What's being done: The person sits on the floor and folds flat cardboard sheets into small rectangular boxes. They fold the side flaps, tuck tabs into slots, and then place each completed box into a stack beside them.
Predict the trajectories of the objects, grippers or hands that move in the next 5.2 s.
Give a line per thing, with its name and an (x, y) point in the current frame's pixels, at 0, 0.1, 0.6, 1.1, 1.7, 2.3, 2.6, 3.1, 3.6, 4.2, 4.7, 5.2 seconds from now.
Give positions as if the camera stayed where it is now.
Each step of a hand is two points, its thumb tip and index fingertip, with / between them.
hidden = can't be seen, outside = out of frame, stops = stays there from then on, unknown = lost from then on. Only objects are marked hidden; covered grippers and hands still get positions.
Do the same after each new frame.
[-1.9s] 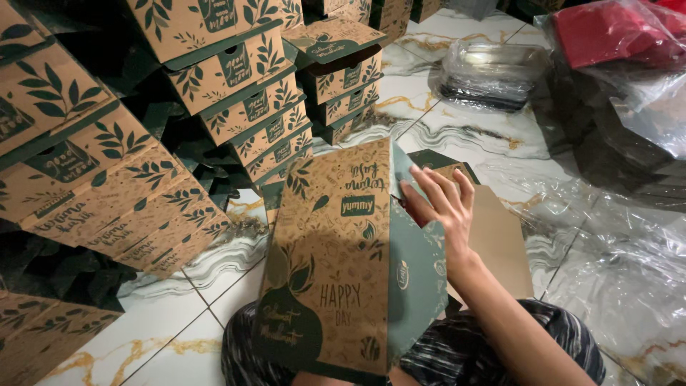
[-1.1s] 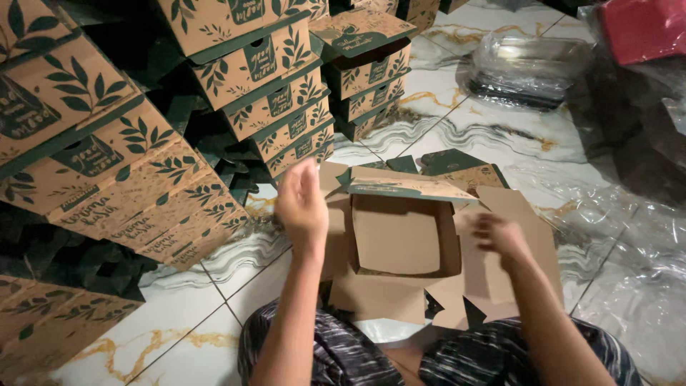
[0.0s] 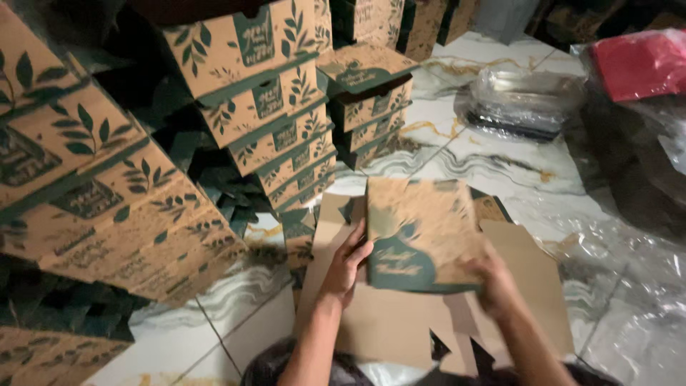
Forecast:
brown and green leaf-print cardboard box: (420, 234) (440, 176) (378, 60) (371, 49) (372, 44) (376, 55) stops
brown and green leaf-print cardboard box: (429, 302) (429, 302) (429, 302) (429, 302) (429, 302) (429, 302) (421, 279) (447, 306) (402, 296) (404, 301) (421, 276) (417, 259)
left hand: (366, 243)/(369, 222) (361, 229)/(369, 211) (367, 226)/(381, 211) (360, 225)/(376, 211) (355, 223)/(374, 209) (354, 219)/(368, 215) (369, 233)/(377, 237) (387, 250)/(391, 252) (409, 235)/(411, 219) (431, 240)/(429, 229) (402, 237)/(394, 222) (454, 249)/(455, 241)
right hand: (476, 256)/(472, 240) (514, 199)/(505, 198) (414, 36)/(415, 32) (412, 39)/(400, 11) (391, 1)/outside (402, 216)/(408, 185) (413, 226)/(410, 211) (495, 294)/(502, 253) (499, 259)/(486, 236) (498, 283)/(487, 249) (558, 280)/(542, 259) (516, 309)/(504, 276)

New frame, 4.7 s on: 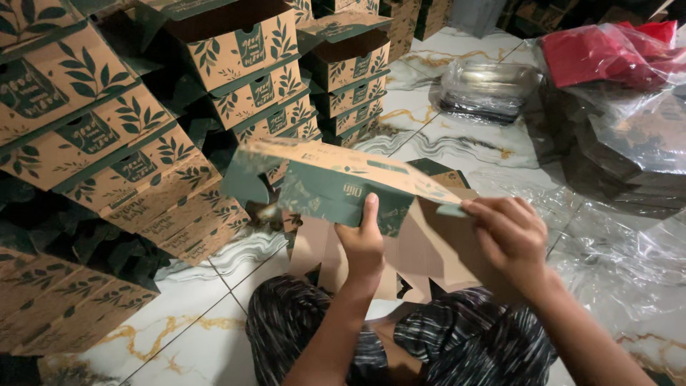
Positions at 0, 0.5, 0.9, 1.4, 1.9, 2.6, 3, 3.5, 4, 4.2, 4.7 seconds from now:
brown and green leaf-print cardboard box: (359, 198) (351, 184) (356, 188) (351, 208) (355, 203) (388, 195) (415, 229) (410, 214) (380, 209) (368, 208) (365, 195)
left hand: (369, 197)/(363, 188) (404, 202)/(407, 197) (410, 209)/(420, 209) (430, 215)/(434, 207) (411, 221)/(417, 211) (406, 205)/(415, 202) (400, 200)/(407, 203) (414, 203)/(412, 216) (412, 191)/(407, 179) (404, 186)/(403, 186) (398, 194)/(397, 187)
right hand: (478, 220)/(464, 204) (443, 239)/(431, 213) (463, 246)/(443, 215) (460, 239)/(447, 202) (440, 188)/(439, 152) (439, 199)/(433, 194) (431, 192)/(429, 188) (419, 191)/(428, 152) (405, 183)/(406, 151) (427, 180)/(424, 166) (423, 204)/(415, 183)

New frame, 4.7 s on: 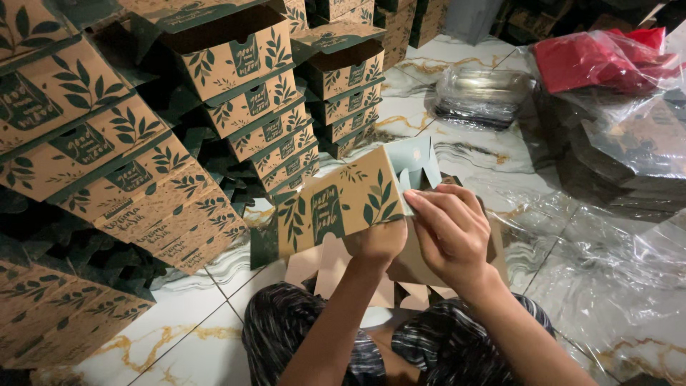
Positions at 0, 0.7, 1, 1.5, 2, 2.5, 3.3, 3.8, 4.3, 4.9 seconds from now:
brown and green leaf-print cardboard box: (359, 204) (355, 203) (334, 223) (356, 225) (361, 226) (365, 230) (366, 238) (362, 243) (372, 235) (373, 229)
left hand: (393, 201)/(393, 195) (392, 203)/(392, 195) (385, 208)/(396, 205) (361, 221)/(367, 228) (388, 197)/(394, 194) (414, 218)/(414, 213) (421, 235)/(426, 229) (425, 236)/(422, 228) (416, 220)/(414, 216) (404, 213)/(407, 206)
right hand: (418, 212)/(410, 191) (417, 201)/(416, 182) (438, 191)/(443, 166) (389, 251)/(392, 212) (417, 264)/(457, 214) (433, 254)/(441, 217) (426, 245)/(429, 218) (378, 219)/(372, 205) (408, 210)/(405, 196) (427, 209)/(426, 196)

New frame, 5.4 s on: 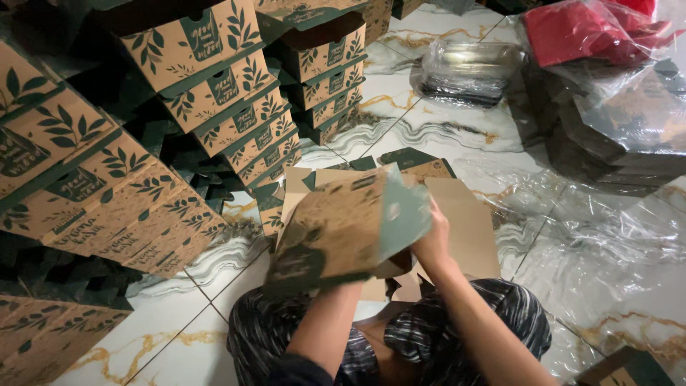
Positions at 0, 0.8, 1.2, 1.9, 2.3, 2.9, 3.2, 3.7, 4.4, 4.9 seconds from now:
brown and green leaf-print cardboard box: (348, 231) (369, 224) (369, 230) (368, 227) (368, 227) (369, 225) (369, 222) (395, 129) (314, 3) (315, 9)
brown and green leaf-print cardboard box: (429, 236) (429, 236) (429, 236) (429, 236) (429, 236) (429, 236) (429, 236) (429, 236) (429, 236) (379, 210)
left hand: (380, 200)/(383, 191) (359, 239)/(329, 208) (347, 231)/(333, 228) (364, 275)/(364, 230) (360, 282)/(364, 234) (360, 274)/(362, 237) (353, 265)/(362, 232) (364, 167)/(343, 139) outside/(269, 34) (343, 147)/(341, 149)
right hand: (402, 211)/(405, 194) (417, 213)/(420, 204) (403, 229)/(401, 238) (391, 271)/(391, 226) (391, 282)/(386, 233) (391, 276)/(385, 238) (396, 265)/(385, 238) (455, 194)/(466, 165) (434, 200)/(439, 187) (400, 192)/(400, 172)

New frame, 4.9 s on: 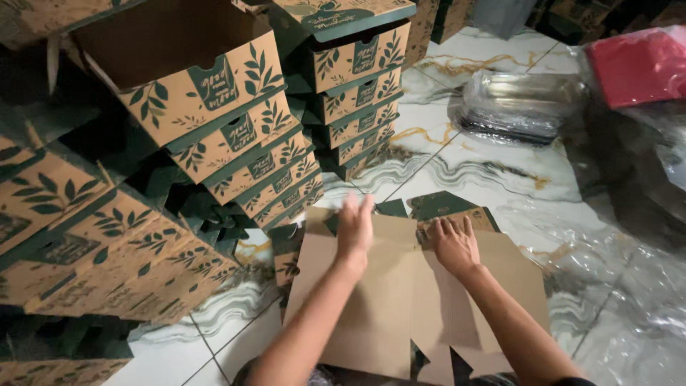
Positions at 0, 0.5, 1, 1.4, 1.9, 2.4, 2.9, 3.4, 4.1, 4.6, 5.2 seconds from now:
left hand: (371, 191)/(368, 188) (376, 240)/(383, 240) (432, 297)/(446, 297) (437, 317)/(436, 295) (384, 287)/(386, 299) (395, 283)/(401, 286) (434, 281)/(426, 264) (423, 282)/(415, 278) (365, 262)/(359, 249) (374, 270)/(380, 267) (404, 273)/(398, 257)
right hand: (432, 237)/(433, 214) (482, 326)/(476, 314) (511, 334)/(497, 313) (495, 343)/(492, 333) (545, 336)/(532, 307) (525, 355)/(487, 278) (458, 262)/(441, 256) (449, 264)/(442, 234) (495, 358)/(474, 266) (459, 291)/(445, 265) (467, 319)/(439, 273)

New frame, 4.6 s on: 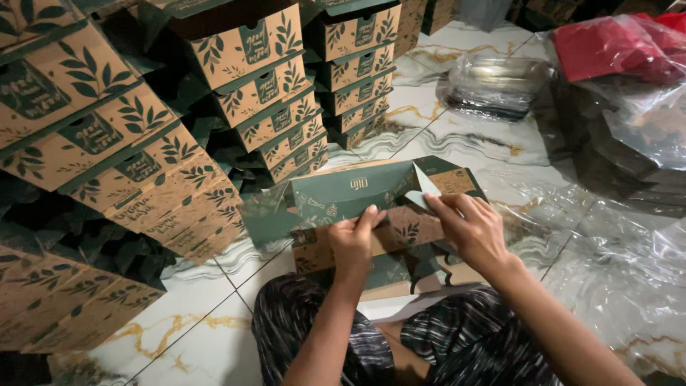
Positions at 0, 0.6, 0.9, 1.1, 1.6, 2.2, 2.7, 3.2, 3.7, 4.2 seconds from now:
brown and green leaf-print cardboard box: (359, 204) (368, 227) (357, 222) (356, 227) (349, 242) (374, 224) (368, 214) (382, 224) (385, 222) (383, 216)
left hand: (373, 208)/(378, 208) (398, 214)/(393, 203) (406, 212)/(400, 207) (410, 213)/(404, 209) (406, 235)/(398, 221) (402, 216)/(399, 209) (402, 226)/(401, 224) (397, 230)/(397, 223) (342, 195)/(349, 190) (359, 182)/(368, 175)
right hand: (442, 221)/(431, 196) (448, 240)/(426, 201) (445, 240)/(427, 199) (435, 239)/(428, 202) (382, 281)/(382, 240) (417, 237)/(407, 209) (417, 231)/(414, 198) (420, 220)/(416, 193) (451, 183)/(446, 159) (416, 183)/(426, 190)

